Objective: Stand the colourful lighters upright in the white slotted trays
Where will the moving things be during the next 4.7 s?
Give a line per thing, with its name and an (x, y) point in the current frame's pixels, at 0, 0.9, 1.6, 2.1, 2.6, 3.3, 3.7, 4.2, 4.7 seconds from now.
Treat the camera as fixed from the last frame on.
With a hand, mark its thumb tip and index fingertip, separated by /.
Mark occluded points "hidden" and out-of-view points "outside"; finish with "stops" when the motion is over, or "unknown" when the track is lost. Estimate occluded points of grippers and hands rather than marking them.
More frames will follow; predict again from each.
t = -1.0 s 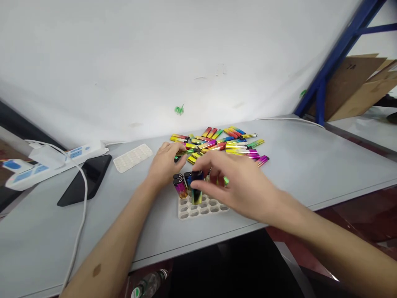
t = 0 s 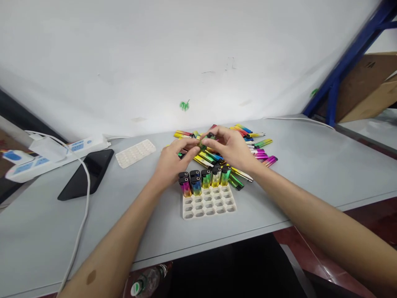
green and gold lighter: (203, 142) (228, 139) (232, 137) (229, 138) (248, 149) (207, 182) stops
silver and gold lighter: hidden (188, 164) (189, 165) (189, 163) (187, 157) (192, 157) (193, 158) (199, 152) (234, 136)
left hand: (198, 149)/(199, 144) (196, 165)/(191, 165) (195, 167)/(194, 165) (193, 165)/(189, 162) (190, 161)/(186, 158) (193, 162)/(189, 159) (194, 163)/(191, 160) (203, 160)/(195, 156) (193, 153)/(192, 148)
right hand: (203, 137)/(205, 140) (226, 121)/(225, 136) (230, 126)/(227, 137) (230, 125)/(221, 138) (250, 139)/(243, 134) (211, 184)/(210, 176) (209, 186)/(211, 177) (212, 146)/(210, 151) (229, 130)/(233, 133)

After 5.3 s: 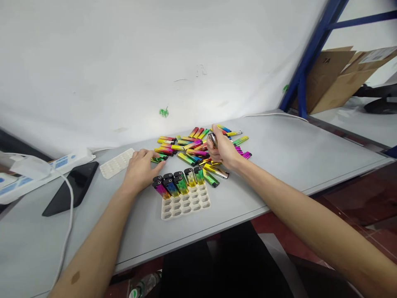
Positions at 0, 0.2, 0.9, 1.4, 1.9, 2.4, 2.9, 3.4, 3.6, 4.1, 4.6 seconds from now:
silver and gold lighter: (213, 140) (212, 143) (213, 144) (206, 149) (190, 180) stops
green and gold lighter: (159, 158) (159, 158) (161, 162) (164, 164) (167, 163) (168, 170) (172, 157) (202, 143) (209, 135) (211, 139) (211, 139)
left hand: (163, 161)/(159, 159) (164, 162)/(160, 160) (171, 164)/(165, 162) (169, 165)/(166, 164) (168, 163)/(168, 166) (168, 165)/(168, 164) (174, 159)/(173, 162) (173, 157)/(176, 156) (175, 159)/(181, 156) (181, 167)/(181, 162) (180, 168)/(177, 165)
right hand: (211, 124)/(214, 145) (209, 132)/(215, 147) (209, 135)/(214, 149) (203, 140)/(209, 150) (190, 184)/(191, 174) (189, 179)/(192, 170) (188, 149)/(186, 148) (196, 130)/(201, 136) (207, 120)/(207, 134) (207, 130)/(213, 146) (208, 129)/(214, 145)

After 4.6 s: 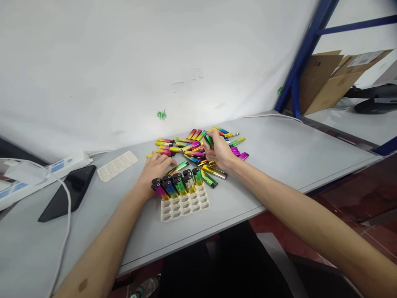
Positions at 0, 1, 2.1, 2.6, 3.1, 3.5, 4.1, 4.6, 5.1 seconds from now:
green and gold lighter: (209, 141) (211, 164) (199, 179) stops
green and gold lighter: (178, 168) (173, 162) (174, 155) (208, 138) (205, 140) (203, 141) (203, 142) (195, 147) (161, 196)
green and gold lighter: hidden hidden hidden (160, 158) (161, 161) (167, 163) stops
left hand: (178, 170)/(176, 167) (174, 166)/(171, 164) (170, 154)/(175, 158) (156, 159)/(162, 153) (162, 164)/(163, 158) (171, 166)/(170, 161) (172, 166)/(169, 163) (171, 168)/(168, 166) (170, 170)/(172, 167)
right hand: (206, 131)/(212, 146) (209, 159)/(215, 154) (179, 154)/(180, 152) (201, 125)/(202, 135) (203, 122)/(204, 142) (200, 132)/(207, 147) (201, 130)/(202, 148) (189, 140)/(194, 145) (156, 196)/(156, 185)

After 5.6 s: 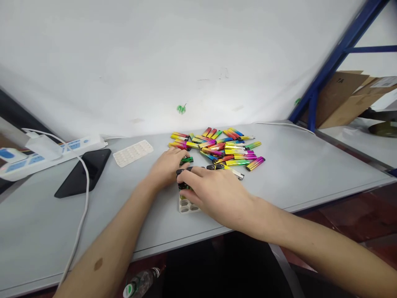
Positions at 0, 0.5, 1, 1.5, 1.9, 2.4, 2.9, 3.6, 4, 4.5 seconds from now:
green and gold lighter: (185, 161) (190, 153) (197, 154) (230, 137) (225, 141) (223, 144) (225, 140) (206, 179) (194, 185) (193, 186)
left hand: (188, 163)/(189, 160) (195, 158)/(191, 152) (198, 157)/(192, 152) (189, 160)/(187, 157) (190, 161)/(186, 158) stops
right hand: (183, 193)/(184, 185) (204, 143)/(206, 147) (198, 152)/(198, 151) (235, 118)/(227, 135) (222, 133)/(225, 145) (220, 135)/(225, 148) (225, 127)/(218, 139) (206, 181)/(204, 172) (196, 190)/(192, 186) (230, 166)/(230, 165)

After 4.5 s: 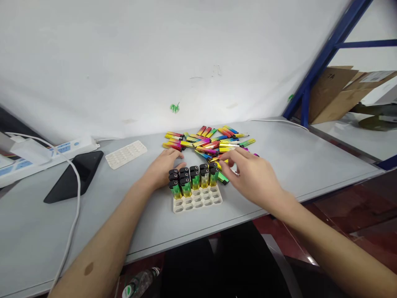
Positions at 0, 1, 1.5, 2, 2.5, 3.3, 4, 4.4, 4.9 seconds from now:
silver and gold lighter: (227, 166) (227, 140) (222, 141) (224, 138) (223, 142) (208, 179) (195, 185) stops
green and gold lighter: (222, 177) (222, 177) (222, 177) (222, 177) (222, 177) (222, 177) (221, 176) (221, 176) (238, 147)
right hand: (222, 165)/(222, 164) (224, 124)/(224, 134) (222, 130)/(222, 142) (227, 127)/(225, 139) (225, 128)/(215, 142) (214, 179)/(209, 167) (204, 179)/(200, 173) (221, 177)/(226, 174) (236, 135)/(237, 136)

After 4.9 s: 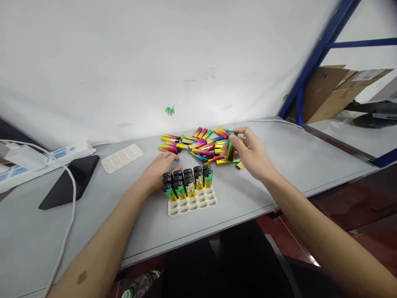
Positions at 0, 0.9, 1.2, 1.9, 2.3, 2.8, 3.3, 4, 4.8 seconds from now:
green and gold lighter: (231, 149) (225, 145) (226, 143) (219, 145) (226, 167) (200, 185) stops
magenta and gold lighter: (243, 163) (243, 163) (243, 163) (243, 163) (243, 163) (243, 163) (243, 163) (247, 159) (229, 145)
right hand: (229, 137)/(231, 138) (223, 134)/(224, 148) (225, 131)/(224, 147) (219, 138)/(217, 147) (227, 163)/(224, 153) (201, 191)/(197, 182) (209, 185)/(207, 175) (242, 157)/(250, 152) (225, 132)/(230, 149)

